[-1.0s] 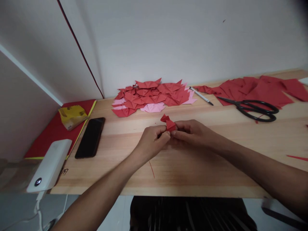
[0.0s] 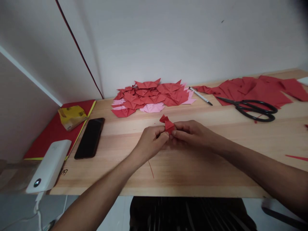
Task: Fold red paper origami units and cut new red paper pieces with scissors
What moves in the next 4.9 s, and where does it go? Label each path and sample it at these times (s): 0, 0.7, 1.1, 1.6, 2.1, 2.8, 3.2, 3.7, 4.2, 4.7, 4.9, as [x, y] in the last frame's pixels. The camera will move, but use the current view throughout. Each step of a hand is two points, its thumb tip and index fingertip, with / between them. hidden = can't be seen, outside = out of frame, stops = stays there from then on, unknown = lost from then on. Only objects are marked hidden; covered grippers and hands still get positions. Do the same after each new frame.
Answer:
right hand: [171, 134]/[171, 141] [172, 134]/[172, 141] [170, 135]/[172, 140] [170, 135]/[172, 140] [172, 133]/[172, 141] [172, 132]/[173, 140] [171, 136]/[171, 140] [171, 133]/[171, 140] [172, 133]/[171, 140] [173, 132]/[172, 141] [172, 127]/[174, 140]

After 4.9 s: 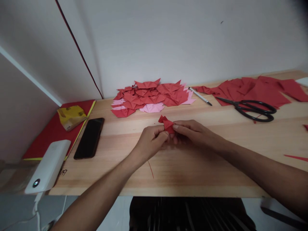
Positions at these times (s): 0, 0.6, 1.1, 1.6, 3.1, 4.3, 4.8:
left hand: [166, 134]/[168, 142] [168, 135]/[171, 143] [168, 136]/[169, 144] [168, 136]/[172, 144] [167, 135]/[166, 143] [165, 135]/[168, 143] [166, 133]/[161, 142]
right hand: [172, 127]/[173, 140] [173, 125]/[173, 140] [170, 130]/[172, 141] [170, 131]/[173, 140] [172, 135]/[171, 140] [171, 133]/[172, 141] [172, 125]/[176, 131]

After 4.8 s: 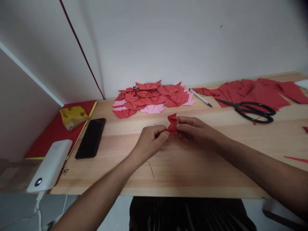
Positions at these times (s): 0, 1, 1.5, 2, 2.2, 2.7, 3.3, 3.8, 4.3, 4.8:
left hand: [167, 134]/[162, 142] [166, 129]/[166, 125] [163, 132]/[167, 127] [162, 129]/[166, 129] [161, 126]/[165, 125] [161, 124]/[162, 123] [161, 121]/[161, 123] [159, 120]/[160, 122] [159, 119]/[160, 121] [158, 119]/[159, 116]

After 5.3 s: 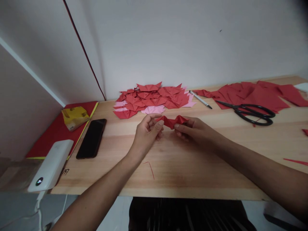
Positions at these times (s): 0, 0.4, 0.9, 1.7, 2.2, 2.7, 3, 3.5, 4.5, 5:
white pen: [201, 100] [201, 100] [201, 100] [201, 100] [196, 97] [211, 83] [199, 100] [194, 110] [197, 117] [196, 118]
left hand: [165, 121]/[162, 116] [162, 122]/[161, 128] [161, 122]/[160, 128] [171, 127]/[167, 112] [164, 121]/[174, 120] [164, 119]/[173, 120] [163, 120]/[170, 120] [162, 120]/[170, 121] [161, 122]/[167, 123] [161, 121]/[168, 123]
right hand: [173, 126]/[178, 135] [175, 121]/[175, 123] [176, 120]/[178, 122] [175, 119]/[181, 128] [195, 102]/[198, 103] [206, 94]/[211, 97] [182, 101]/[183, 102] [178, 109]/[175, 113] [174, 118]/[174, 120] [173, 118]/[173, 120]

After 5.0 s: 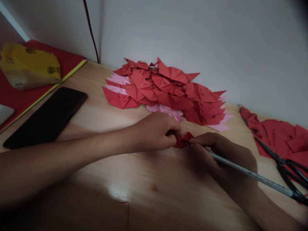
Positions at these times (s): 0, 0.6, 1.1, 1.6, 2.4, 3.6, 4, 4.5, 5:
white pen: [243, 170] [243, 171] [243, 170] [243, 170] [244, 170] [242, 170] [249, 169] stops

